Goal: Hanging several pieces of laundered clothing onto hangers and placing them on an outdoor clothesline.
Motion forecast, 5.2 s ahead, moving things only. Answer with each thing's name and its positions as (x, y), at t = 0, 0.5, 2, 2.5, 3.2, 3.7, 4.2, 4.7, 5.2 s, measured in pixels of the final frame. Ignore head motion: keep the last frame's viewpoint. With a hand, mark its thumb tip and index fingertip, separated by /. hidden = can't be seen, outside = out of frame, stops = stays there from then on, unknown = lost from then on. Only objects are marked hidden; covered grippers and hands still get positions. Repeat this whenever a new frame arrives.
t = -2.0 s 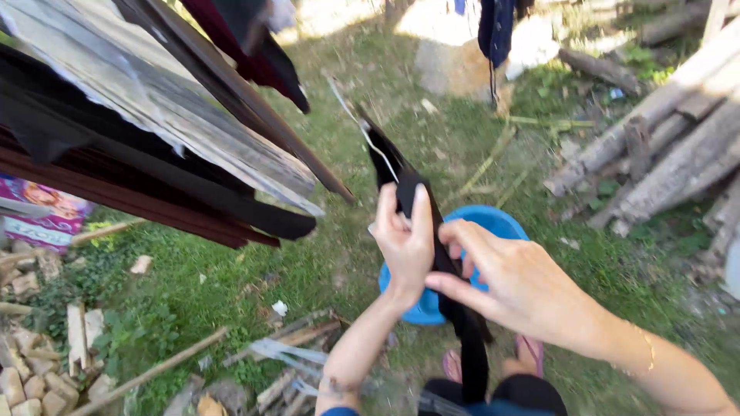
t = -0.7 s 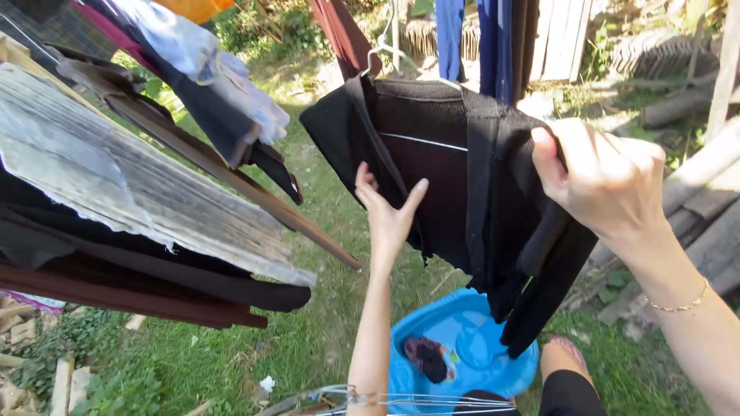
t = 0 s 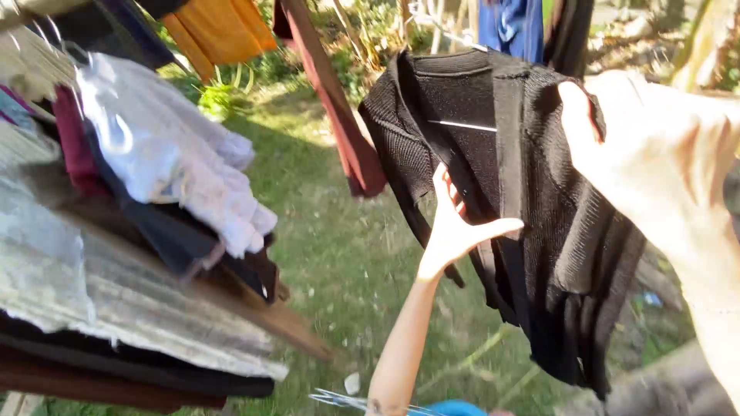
black knit cardigan on a hanger: (503, 202) (476, 73) (377, 38) (377, 38) hidden hidden hidden hidden hidden
bunch of wire hangers: (376, 404) hidden (402, 306) outside outside outside outside outside outside
left hand: (515, 229)/(445, 161) (494, 114)/(431, 70) (395, 118)/(374, 100) (342, 229)/(336, 213) (290, 354)/(294, 345) outside outside outside outside
right hand: (576, 109)/(601, 113) (495, 15)/(506, 38) (388, 103)/(374, 58) (340, 237)/(322, 203) outside outside outside outside outside

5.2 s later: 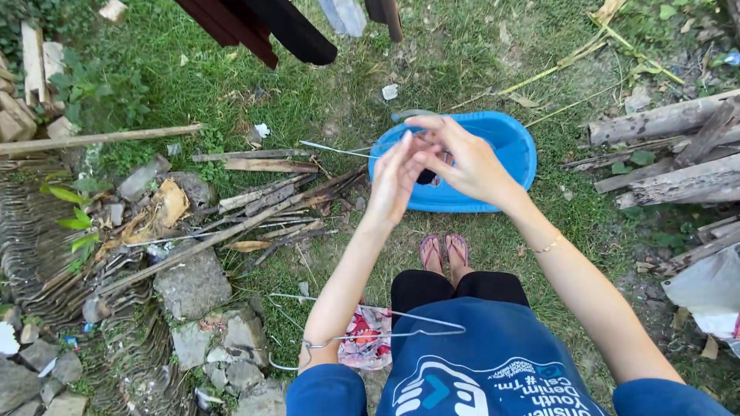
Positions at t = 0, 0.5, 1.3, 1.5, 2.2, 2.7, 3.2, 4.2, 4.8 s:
small black garment: (425, 176) (425, 176) (425, 176) (435, 174) (417, 144) (361, 103) (322, 141) (280, 173) (289, 176)
wire hanger with blue-tipped hook: (405, 154) (458, 161) (380, 191) (384, 191) (360, 186) (347, 245) hidden hidden hidden
bunch of wire hangers: (353, 327) (378, 315) hidden hidden (395, 248) (387, 298) (374, 334) (323, 360) (311, 398)
left hand: (404, 138)/(424, 139) (434, 173)/(418, 149) (395, 180)/(393, 181) (389, 185)/(388, 185) (369, 174)/(358, 164) (300, 242)/(302, 193) (359, 178)/(280, 150) (212, 186)/(230, 159) (312, 228)/(215, 172)
right hand: (418, 157)/(416, 126) (440, 154)/(434, 154) (433, 166)/(431, 151) (426, 170)/(431, 137) (423, 142)/(413, 131) (369, 102)/(355, 78) (320, 136)/(293, 108) (315, 217)/(277, 156) (264, 214)/(235, 178)

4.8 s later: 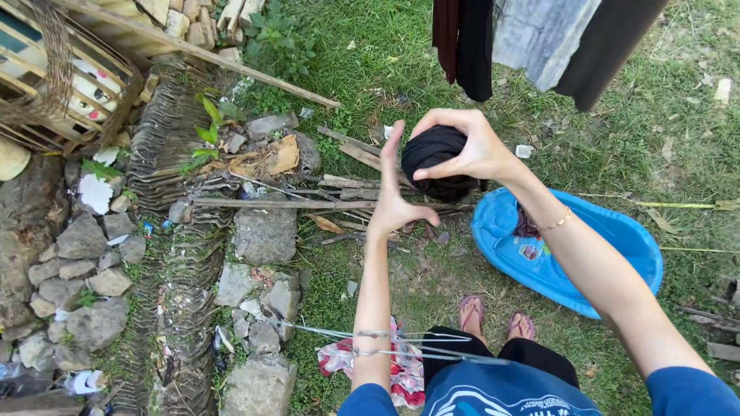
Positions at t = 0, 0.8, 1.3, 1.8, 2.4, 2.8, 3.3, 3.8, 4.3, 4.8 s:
small black garment: (439, 162) (357, 257) (326, 291) (308, 251) (357, 230) (350, 203) (363, 188) (333, 167) (327, 188) (336, 178)
bunch of wire hangers: (370, 341) outside outside outside outside (345, 374) (369, 339) (374, 332) (388, 339) (380, 340)
left hand: (441, 210)/(396, 129) (322, 252)/(319, 240) (340, 295)/(331, 298) (329, 250)/(314, 253) (351, 251)/(339, 220) (370, 202)/(368, 210) (365, 198)/(363, 200) (343, 172)/(350, 181) (356, 172)/(328, 162) (364, 181)/(353, 183)
right hand: (420, 177)/(416, 140) (336, 209)/(322, 292) (339, 288)/(321, 278) (324, 244)/(297, 233) (378, 236)/(353, 246) (355, 184)/(346, 179) (350, 166)/(350, 158) (342, 170)/(330, 139) (364, 169)/(363, 194) (366, 180)/(363, 168)

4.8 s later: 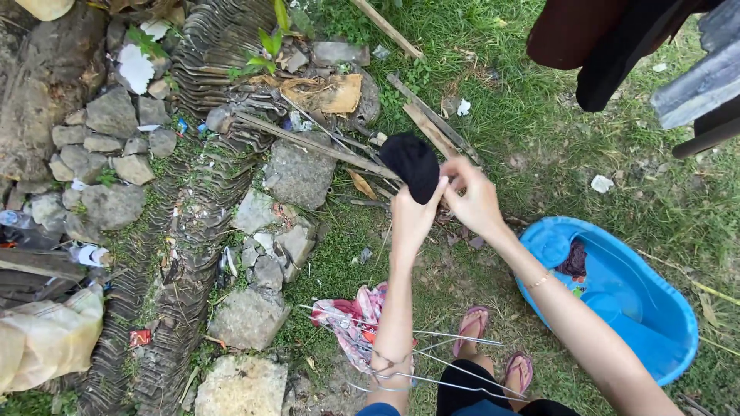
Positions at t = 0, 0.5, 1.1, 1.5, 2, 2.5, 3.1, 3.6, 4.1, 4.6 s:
small black garment: (412, 164) (450, 178) (548, 205) (602, 225) (615, 239) (623, 273) (586, 233) (610, 217) (571, 275) (558, 320)
wire hanger with blue-tipped hook: hidden hidden hidden hidden hidden hidden hidden (457, 333) (495, 302) (590, 306)
bunch of wire hangers: (399, 352) (390, 362) (426, 346) (456, 352) (424, 353) (407, 351) (445, 351) (459, 360) (413, 338) (399, 365)
left hand: (444, 180)/(426, 175) (438, 196)/(438, 173) (516, 167)/(515, 166) (616, 191)/(611, 190) (558, 182)/(553, 190) (536, 262)/(523, 240) (599, 192)/(609, 181) (637, 182)/(639, 166) (632, 269)/(609, 260) (571, 293)/(564, 287)
right hand: (444, 177)/(444, 162) (488, 180)/(484, 173) (631, 208)/(629, 205) (632, 234)/(651, 213) (688, 233)/(695, 221) outside (652, 250)/(665, 235) (493, 360)/(507, 338) (503, 324)/(494, 304) (602, 274)/(591, 259)

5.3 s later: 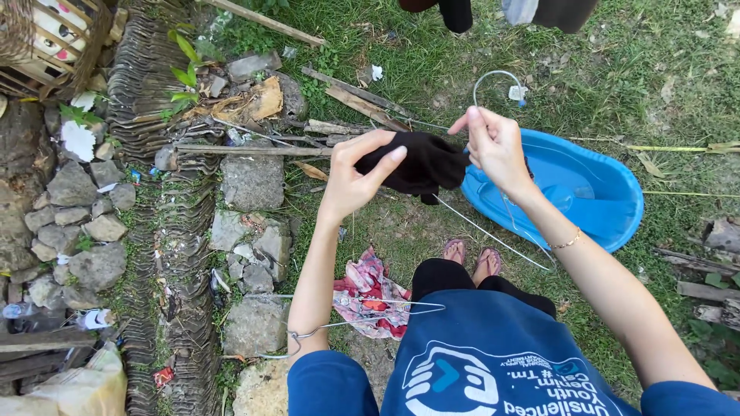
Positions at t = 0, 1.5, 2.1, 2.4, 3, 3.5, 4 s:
small black garment: (419, 162) (368, 159) (346, 176) (367, 147) (422, 197) (423, 208) (412, 188)
wire hanger with blue-tipped hook: (480, 191) (494, 133) (462, 128) (440, 103) (476, 131) (466, 129) (419, 110)
bunch of wire hangers: (335, 314) (310, 332) (326, 337) (315, 340) (297, 338) (311, 337) (314, 340)
left hand: (402, 152)/(401, 139) (315, 200)/(278, 141) (281, 164)/(247, 135) (288, 156)/(278, 133) (383, 191)/(365, 161) (374, 199)/(380, 197) (352, 187)/(359, 187)
right hand: (469, 114)/(454, 136) (509, 86)/(503, 99) (474, 71)/(475, 87) (417, 39)/(427, 52) (403, 142)/(411, 135) (423, 124)/(433, 97) (456, 133)/(462, 133)

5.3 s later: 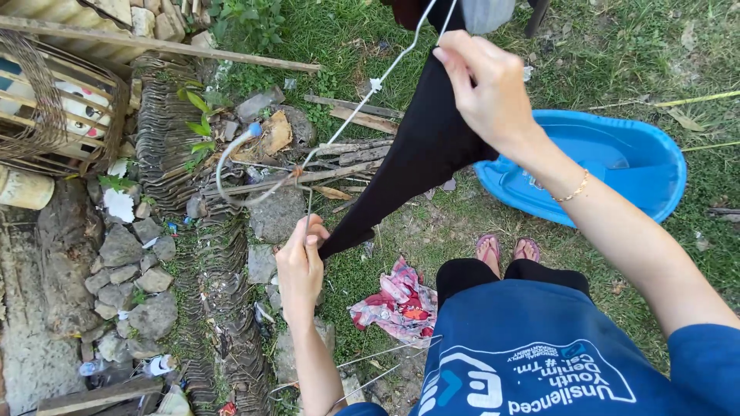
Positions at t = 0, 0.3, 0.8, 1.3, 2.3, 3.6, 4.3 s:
small black garment: (422, 150) (431, 168) (425, 164) (476, 184) outside outside hidden
wire hanger with blue-tipped hook: (353, 144) (350, 149) (355, 139) (478, 122) outside hidden hidden
bunch of wire hangers: (353, 372) (352, 374) (331, 367) (343, 343) (631, 304) outside outside
left hand: (309, 229)/(317, 217) (301, 238)/(312, 226) (288, 224)/(299, 213) (367, 187)/(380, 177) outside unknown
right hand: (445, 50)/(450, 44) (468, 30)/(479, 35) (463, 61)/(493, 12) (558, 75)/(586, 70) outside outside unknown

